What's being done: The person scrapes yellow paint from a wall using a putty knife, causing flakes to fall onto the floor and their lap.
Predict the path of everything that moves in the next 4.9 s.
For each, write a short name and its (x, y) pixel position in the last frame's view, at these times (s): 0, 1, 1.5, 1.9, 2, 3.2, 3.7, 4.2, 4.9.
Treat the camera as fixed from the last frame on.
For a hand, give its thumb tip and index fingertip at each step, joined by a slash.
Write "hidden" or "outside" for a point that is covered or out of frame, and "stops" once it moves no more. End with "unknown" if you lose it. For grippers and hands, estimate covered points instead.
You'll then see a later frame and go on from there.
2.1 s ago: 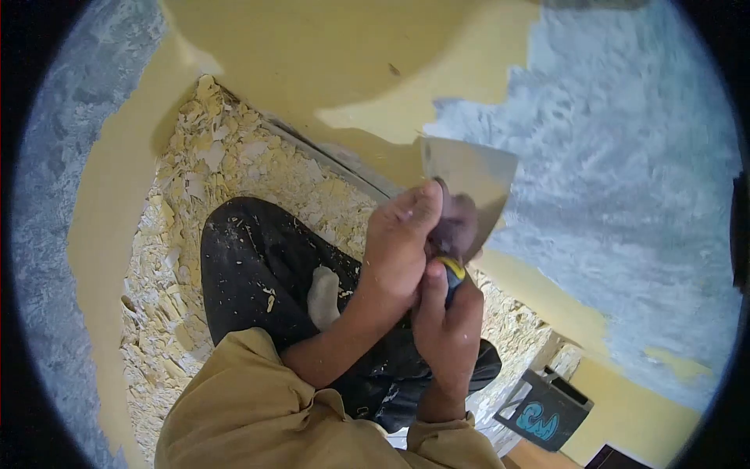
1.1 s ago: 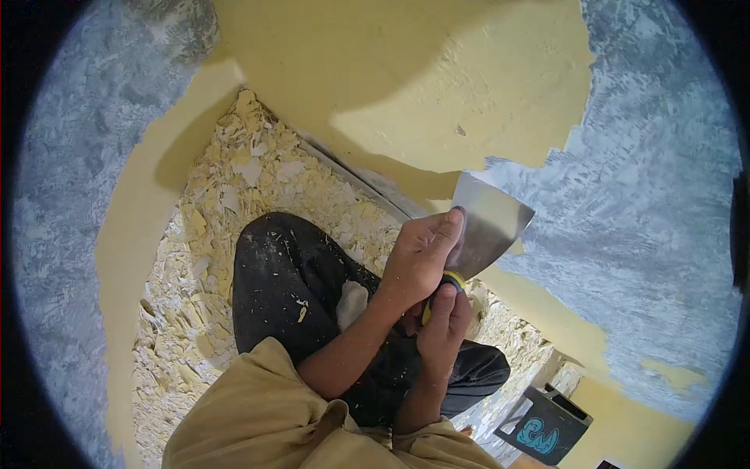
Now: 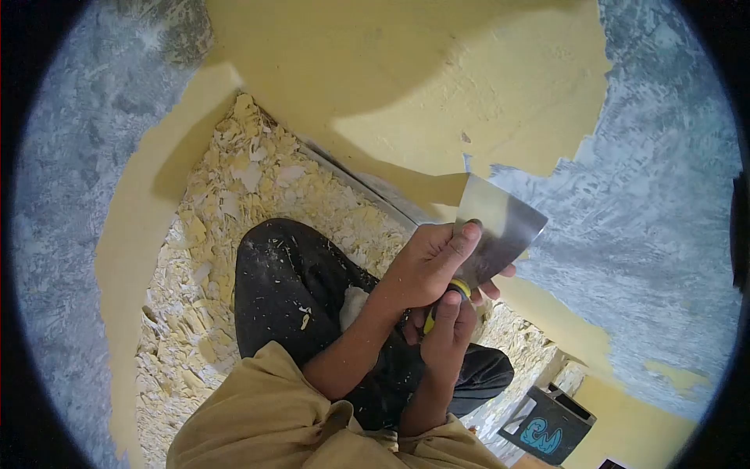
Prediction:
putty knife with yellow and black handle: (484, 246) (481, 247) (492, 257) (493, 256) (492, 246) (487, 239) (491, 259) (492, 257) (545, 235)
left hand: (476, 222)/(502, 250) (471, 213)/(504, 237) (483, 223)/(515, 249) (486, 214)/(521, 244) (483, 194)/(520, 226) (491, 184)/(515, 205) (484, 219)/(515, 240) (488, 225)/(511, 252) (551, 202)/(559, 235)
right hand: (454, 293)/(426, 301) (456, 297)/(429, 312) (463, 307)/(438, 322) (468, 302)/(443, 315) (466, 295)/(440, 310) (447, 284)/(425, 293) (461, 301)/(431, 314) (455, 297)/(428, 310) (483, 282)/(443, 285)

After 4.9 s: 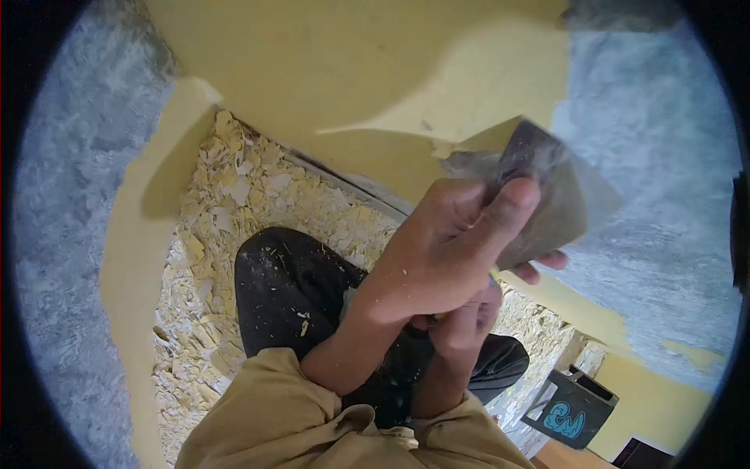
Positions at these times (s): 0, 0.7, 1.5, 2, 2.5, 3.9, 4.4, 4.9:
putty knife with yellow and black handle: (533, 223) (475, 243) (496, 245) (481, 261) (517, 273) (541, 276) (492, 256) (492, 238)
left hand: (529, 187)/(550, 221) (471, 213)/(497, 228) (506, 210)/(524, 238) (459, 251)/(466, 255) (500, 251)/(496, 269) (528, 255)/(522, 270) (472, 232)/(480, 246) (464, 204)/(477, 232)
right hand: (470, 279)/(430, 284) (439, 285)/(406, 302) (447, 288)/(418, 307) (452, 296)/(428, 311) (491, 316)/(468, 332) (517, 320)/(494, 329) (463, 300)/(449, 316) (457, 285)/(442, 297)

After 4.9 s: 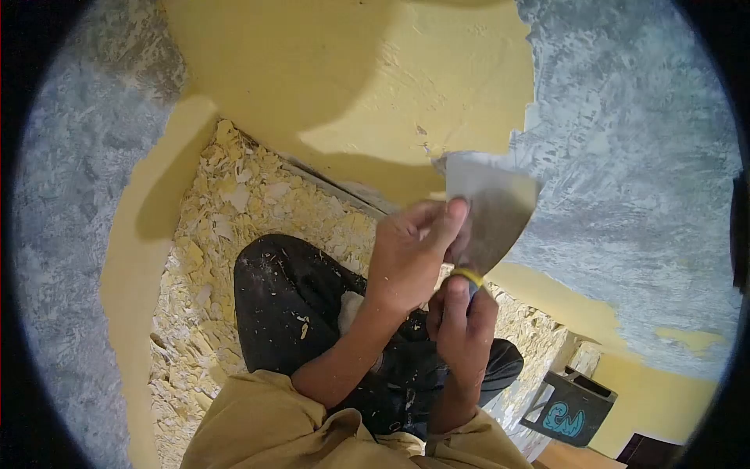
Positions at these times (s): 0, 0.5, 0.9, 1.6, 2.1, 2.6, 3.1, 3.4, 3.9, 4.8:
putty knife with yellow and black handle: (482, 232) (500, 251) (505, 231) (501, 234) (507, 211) (498, 235) (510, 226) (514, 220) (508, 210) (518, 230)
left hand: (455, 200)/(467, 226) (479, 223)/(476, 250) (483, 199)/(484, 235) (487, 207)/(476, 242) (496, 166)/(489, 197) (489, 205)/(472, 242) (500, 186)/(490, 222) (510, 176)/(497, 217) (501, 171)/(504, 208) (521, 189)/(515, 236)
right hand: (451, 278)/(437, 292) (475, 289)/(455, 313) (479, 278)/(457, 305) (469, 284)/(443, 307) (467, 249)/(440, 266) (467, 283)/(436, 304) (464, 277)/(436, 299) (464, 276)/(439, 295) (457, 274)/(454, 269) (478, 290)/(444, 305)

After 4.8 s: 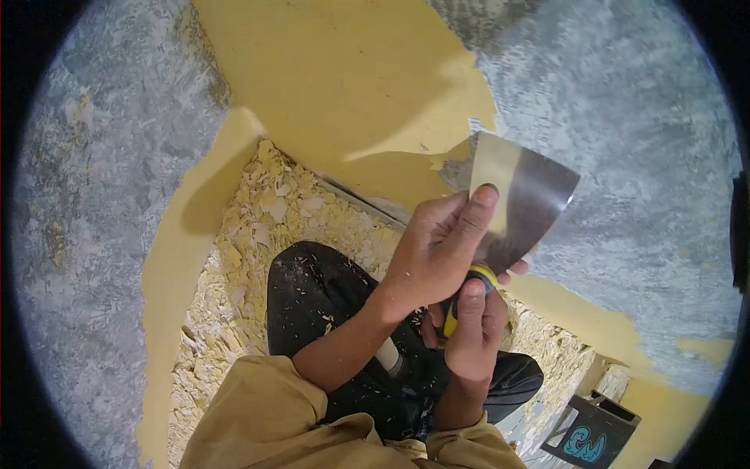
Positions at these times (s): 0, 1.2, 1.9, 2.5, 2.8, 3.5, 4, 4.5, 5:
putty knife with yellow and black handle: (504, 225) (507, 229) (505, 205) (511, 199) (519, 111) (506, 204) (415, 137) (465, 237) (453, 227)
left hand: (495, 186)/(500, 230) (497, 170)/(529, 204) (492, 138)/(530, 191) (488, 108)/(532, 143) (466, 61)/(502, 117) (497, 128)/(542, 159) (364, 28)/(463, 49) (453, 210)/(469, 221) (430, 204)/(431, 233)
right hand: (472, 282)/(444, 296) (476, 286)/(445, 298) (471, 268)/(442, 280) (476, 264)/(454, 277) (488, 193)/(453, 226) (476, 264)/(446, 285) (414, 212)/(373, 252) (451, 287)/(425, 296) (428, 267)/(407, 283)

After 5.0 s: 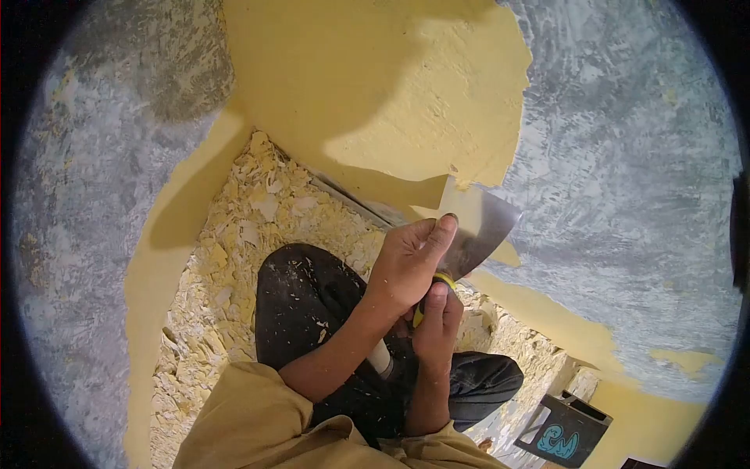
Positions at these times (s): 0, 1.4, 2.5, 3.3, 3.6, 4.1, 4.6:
putty knife with yellow and black handle: (465, 244) (470, 243) (473, 236) (474, 248) (475, 247) (483, 244) (463, 164)
left hand: (445, 220)/(444, 249) (460, 207)/(460, 245) (457, 202)/(459, 239) (463, 219)/(478, 245) (466, 218)/(492, 246) (472, 211)/(502, 236) (444, 101)/(486, 148)
right hand: (440, 282)/(415, 295) (431, 281)/(423, 286) (438, 276)/(424, 282) (446, 287)/(425, 301) (448, 288)/(427, 302) (454, 286)/(431, 303) (424, 227)/(400, 243)

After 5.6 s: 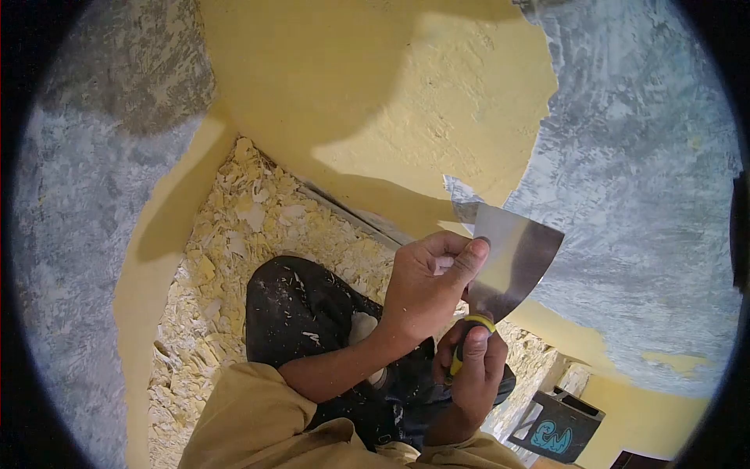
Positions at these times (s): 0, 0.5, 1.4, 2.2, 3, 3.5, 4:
putty knife with yellow and black handle: (500, 279) (508, 266) (509, 273) (513, 264) (452, 224) (520, 272) (535, 261)
left hand: (479, 246)/(479, 263) (490, 229)/(489, 257) (499, 252)/(489, 275) (507, 242)/(499, 270) (436, 171)/(436, 235) (509, 246)/(490, 281) (530, 231)/(511, 266)
right hand: (482, 325)/(452, 338) (487, 313)/(469, 323) (486, 316)/(461, 340) (483, 315)/(458, 325) (413, 307)/(392, 295) (497, 337)/(452, 336) (509, 321)/(464, 331)

